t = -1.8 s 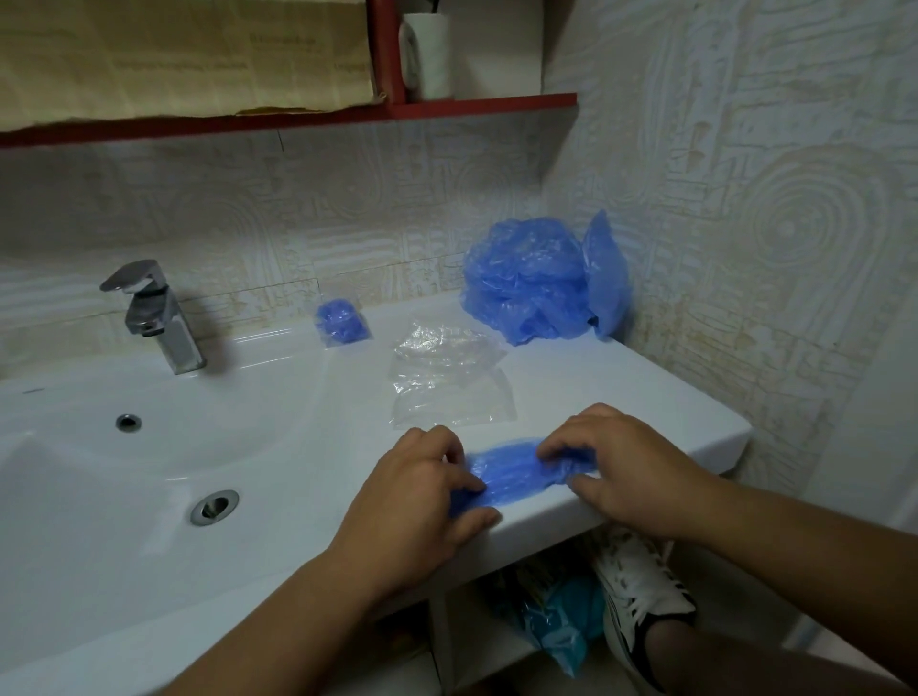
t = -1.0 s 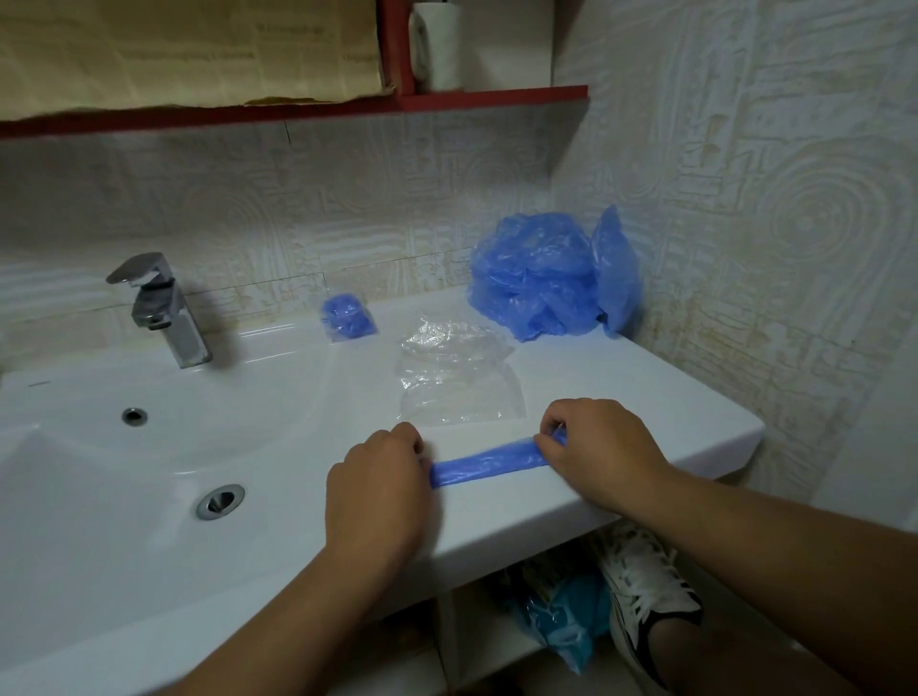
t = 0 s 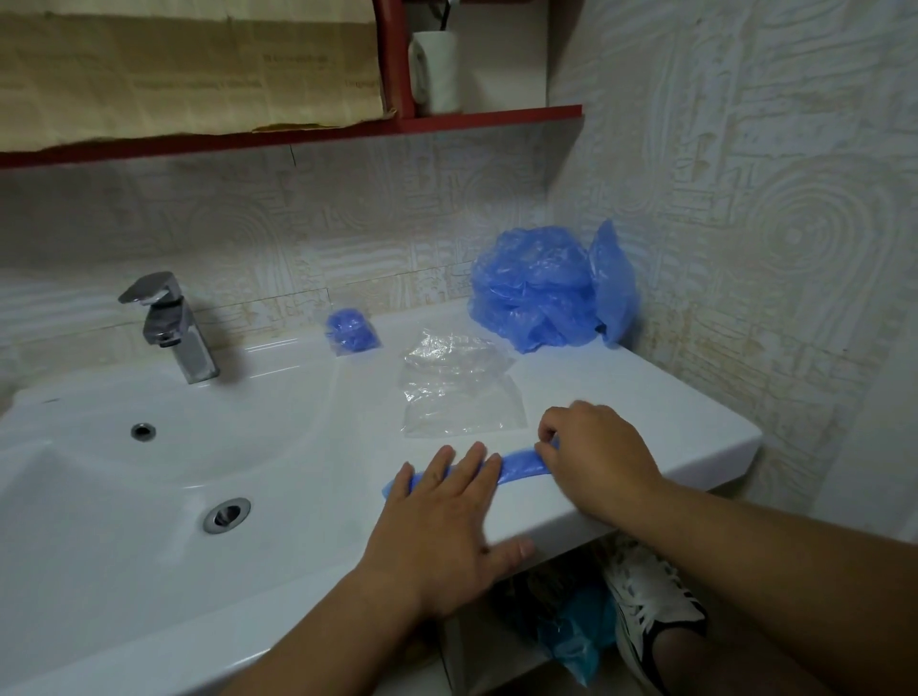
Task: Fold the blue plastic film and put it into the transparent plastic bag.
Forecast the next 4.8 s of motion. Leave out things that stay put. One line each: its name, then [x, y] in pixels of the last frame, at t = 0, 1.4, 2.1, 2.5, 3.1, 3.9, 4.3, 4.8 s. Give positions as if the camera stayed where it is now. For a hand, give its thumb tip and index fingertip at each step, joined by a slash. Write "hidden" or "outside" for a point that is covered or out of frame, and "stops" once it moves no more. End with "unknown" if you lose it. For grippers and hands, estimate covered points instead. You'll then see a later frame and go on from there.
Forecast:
blue plastic film: [491, 471] [493, 470] [525, 469] [538, 457] [538, 445] stops
left hand: [528, 539]/[500, 447] [515, 539]/[446, 439] [476, 460]/[509, 446] [540, 483]/[553, 467] [536, 470]/[557, 459] [536, 487]/[548, 464] [532, 479]/[539, 488] [541, 477]/[534, 466]
right hand: [538, 431]/[544, 431] [523, 493]/[529, 429] [552, 457]/[529, 429] [556, 498]/[536, 468] [542, 485]/[548, 496] [547, 520]/[525, 473] [544, 487]/[535, 491] [551, 471]/[544, 462]

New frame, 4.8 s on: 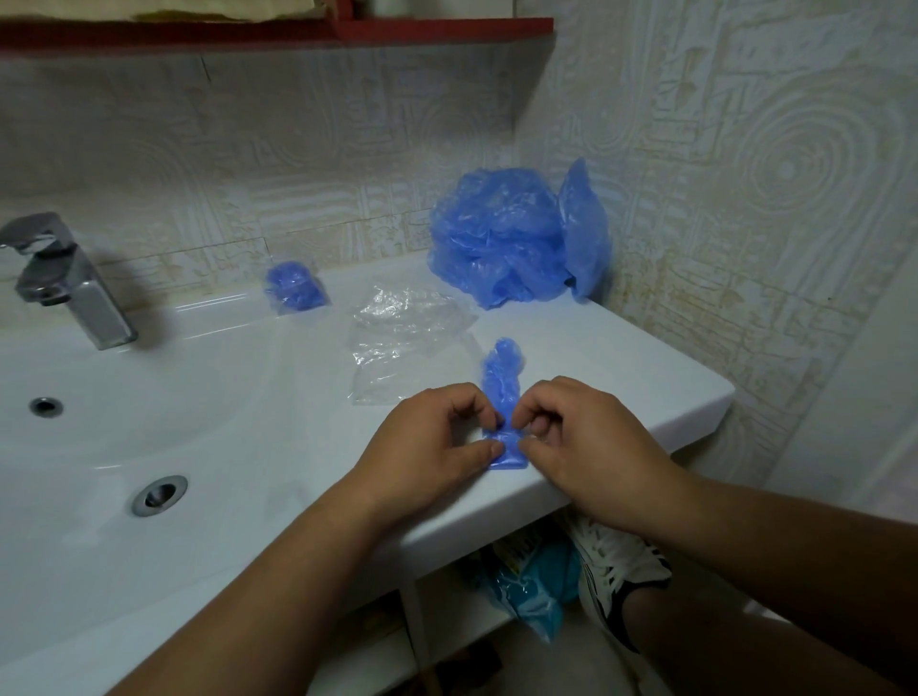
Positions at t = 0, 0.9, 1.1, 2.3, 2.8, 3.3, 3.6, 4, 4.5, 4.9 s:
blue plastic film: [503, 405] [500, 404] [500, 403] [501, 412] [509, 427] [507, 422] [512, 434] [508, 430] [505, 429] [512, 442]
left hand: [504, 446]/[497, 433] [503, 447]/[495, 458] [494, 436]/[496, 426] [493, 444]/[494, 437] [485, 453]/[505, 453] [494, 444]/[496, 440] [480, 447]/[505, 442] [490, 450]/[504, 447] [486, 441]/[502, 437] [515, 451]/[501, 459]
right hand: [517, 438]/[508, 430] [512, 429]/[508, 438] [511, 427]/[507, 428] [510, 435]/[506, 431] [520, 462]/[510, 459] [513, 438]/[510, 436] [526, 486]/[510, 451] [521, 437]/[514, 442] [503, 452]/[496, 428] [513, 443]/[519, 457]

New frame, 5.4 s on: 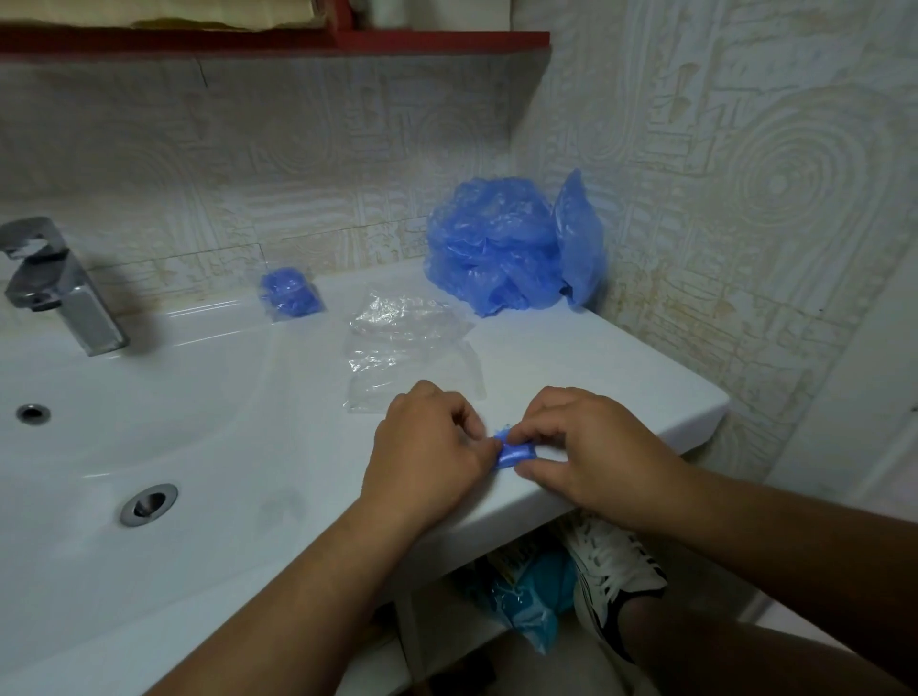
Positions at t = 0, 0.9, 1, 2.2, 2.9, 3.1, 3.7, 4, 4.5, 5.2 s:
blue plastic film: [512, 451] [505, 437] [496, 438] [460, 426] [471, 427] [474, 428] [422, 468] [422, 454] [419, 467] [386, 386]
transparent plastic bag: [413, 375] [413, 375] [413, 375] [431, 429] [478, 404] [478, 412] [452, 442] [459, 439] [471, 460] [431, 370]
left hand: [498, 436]/[481, 442] [491, 420]/[462, 439] [471, 394]/[461, 399] [435, 420]/[440, 442] [474, 404]/[509, 405] [466, 397]/[509, 409] [452, 544]/[453, 327] [463, 502]/[474, 408] [476, 484]/[493, 406] [440, 427]/[417, 377]
right hand: [508, 461]/[496, 429] [491, 431]/[483, 420] [491, 432]/[487, 423] [456, 410]/[450, 430] [473, 434]/[460, 471] [461, 426]/[449, 411] [436, 449]/[422, 432] [438, 451]/[433, 427] [468, 469]/[427, 465] [560, 328]/[554, 283]

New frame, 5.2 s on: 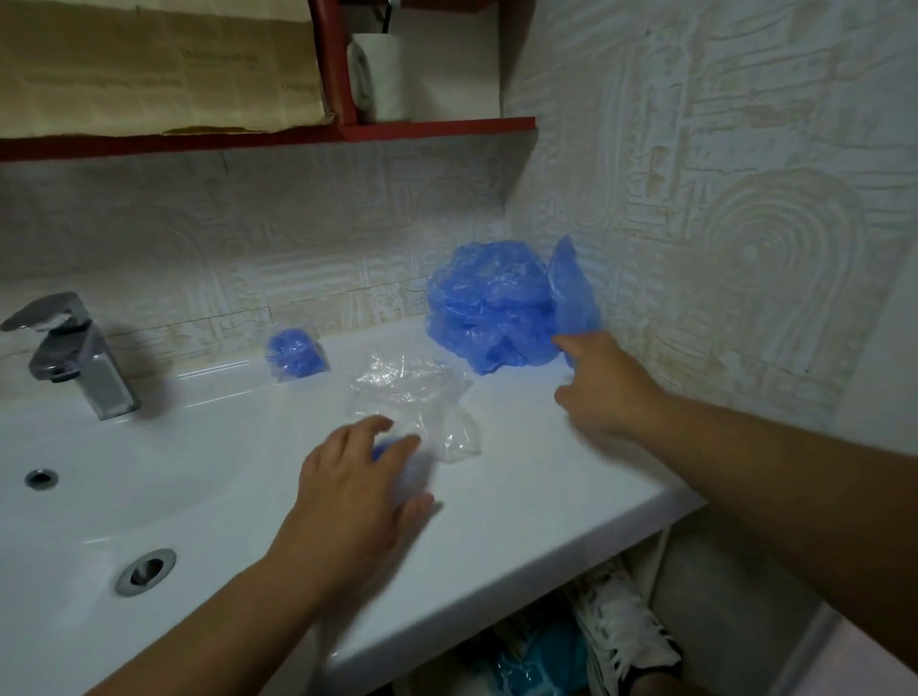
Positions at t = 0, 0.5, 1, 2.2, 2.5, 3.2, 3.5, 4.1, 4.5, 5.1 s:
blue plastic film: [383, 451] [366, 440] stops
transparent plastic bag: [427, 435] [404, 426] stops
blue plastic film: [572, 297] [564, 291] [448, 435] hidden hidden hidden hidden outside [471, 590] [424, 560]
left hand: [435, 494]/[415, 440] [422, 487]/[409, 434] [422, 432]/[432, 412] [420, 518]/[425, 492] [336, 397]/[368, 453] [462, 523]/[420, 424] [366, 410]/[398, 443] [370, 380]/[393, 413] [382, 482]/[389, 463] [468, 598]/[476, 537]
right hand: [554, 388]/[548, 343] [577, 328]/[574, 312] [556, 413]/[539, 364] [517, 560]/[445, 491] [543, 569]/[498, 506] [495, 519]/[541, 550] [489, 564]/[575, 582] [503, 513]/[507, 547] [525, 455]/[535, 465] [498, 469]/[520, 464]

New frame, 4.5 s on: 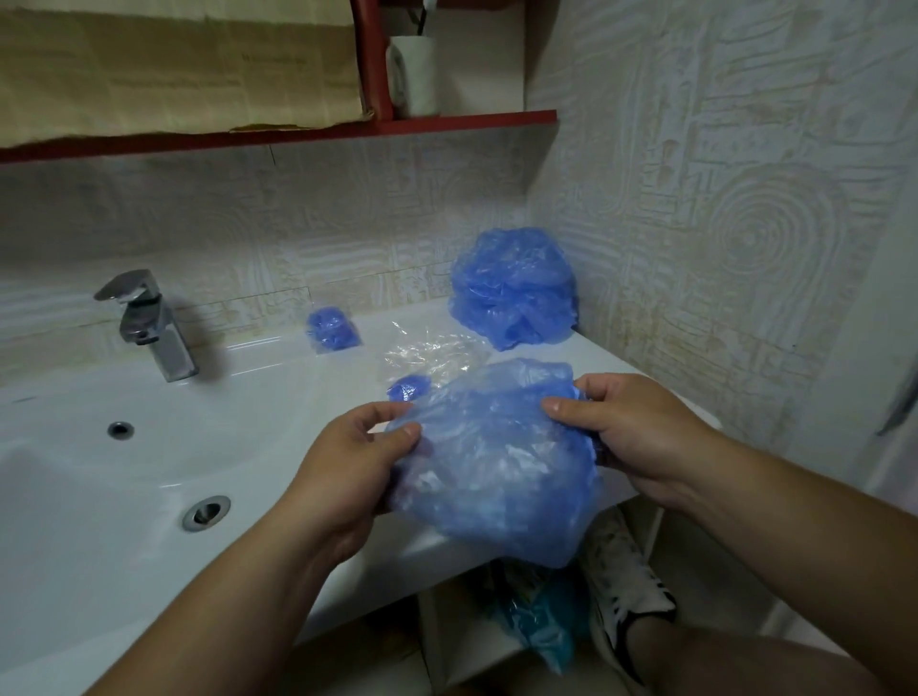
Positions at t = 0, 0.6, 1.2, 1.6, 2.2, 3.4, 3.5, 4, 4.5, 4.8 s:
blue plastic film: [495, 459] [465, 457] [477, 450] [475, 450] [483, 452] [470, 460] [469, 459] [508, 471] [494, 458] [481, 450]
left hand: [417, 427]/[422, 414] [487, 521]/[494, 475] [455, 480]/[440, 459] [400, 444]/[387, 432] [482, 453]/[469, 417] [462, 462]/[433, 418] [465, 462]/[424, 417] [509, 519]/[492, 466] [466, 498]/[480, 467] [425, 442]/[421, 468]
right hand: [537, 407]/[545, 416] [514, 424]/[533, 420] [521, 451]/[520, 448] [536, 420]/[536, 441] [537, 413]/[533, 423] [484, 454]/[487, 407] [486, 455]/[492, 406] [534, 505]/[503, 415] [546, 458]/[528, 439] [540, 418]/[533, 425]

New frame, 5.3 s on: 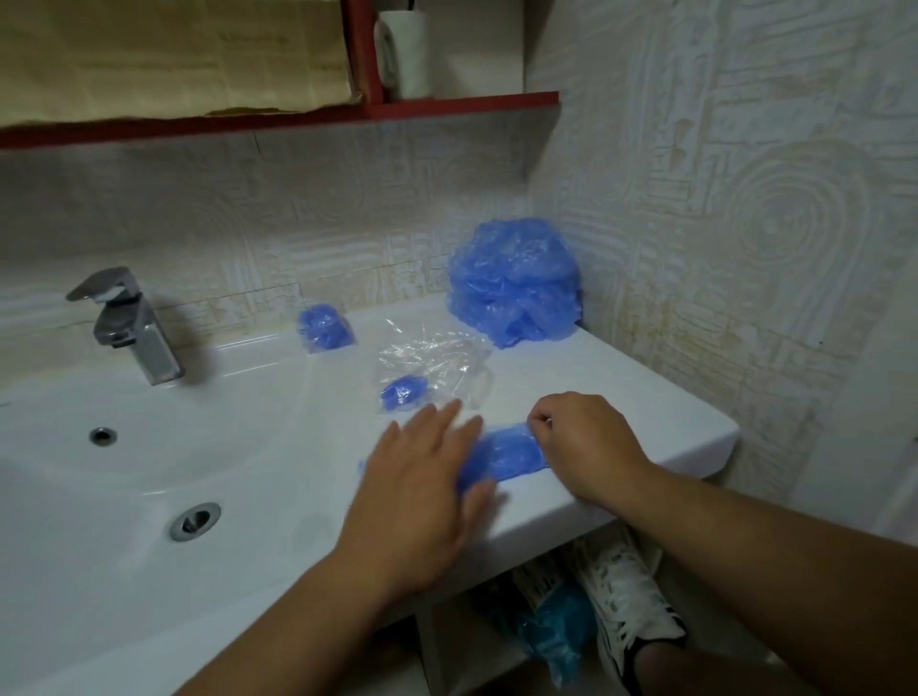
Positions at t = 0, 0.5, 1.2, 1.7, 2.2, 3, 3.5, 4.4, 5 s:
blue plastic film: [491, 455] [474, 455] [468, 471] [496, 481] [480, 470] [491, 463] [484, 472] [466, 473] [497, 461]
left hand: [499, 470]/[479, 406] [506, 517]/[483, 437] [469, 503]/[429, 431] [493, 508]/[487, 471] [421, 461]/[427, 470] [511, 516]/[493, 432] [515, 542]/[489, 436] [482, 553]/[437, 439] [482, 500]/[494, 496]
right hand: [528, 420]/[529, 416] [456, 507]/[442, 446] [492, 506]/[489, 431] [533, 501]/[508, 465] [525, 443]/[519, 445] [513, 441]/[517, 434] [477, 480]/[464, 423] [475, 514]/[471, 441] [518, 445]/[513, 423]

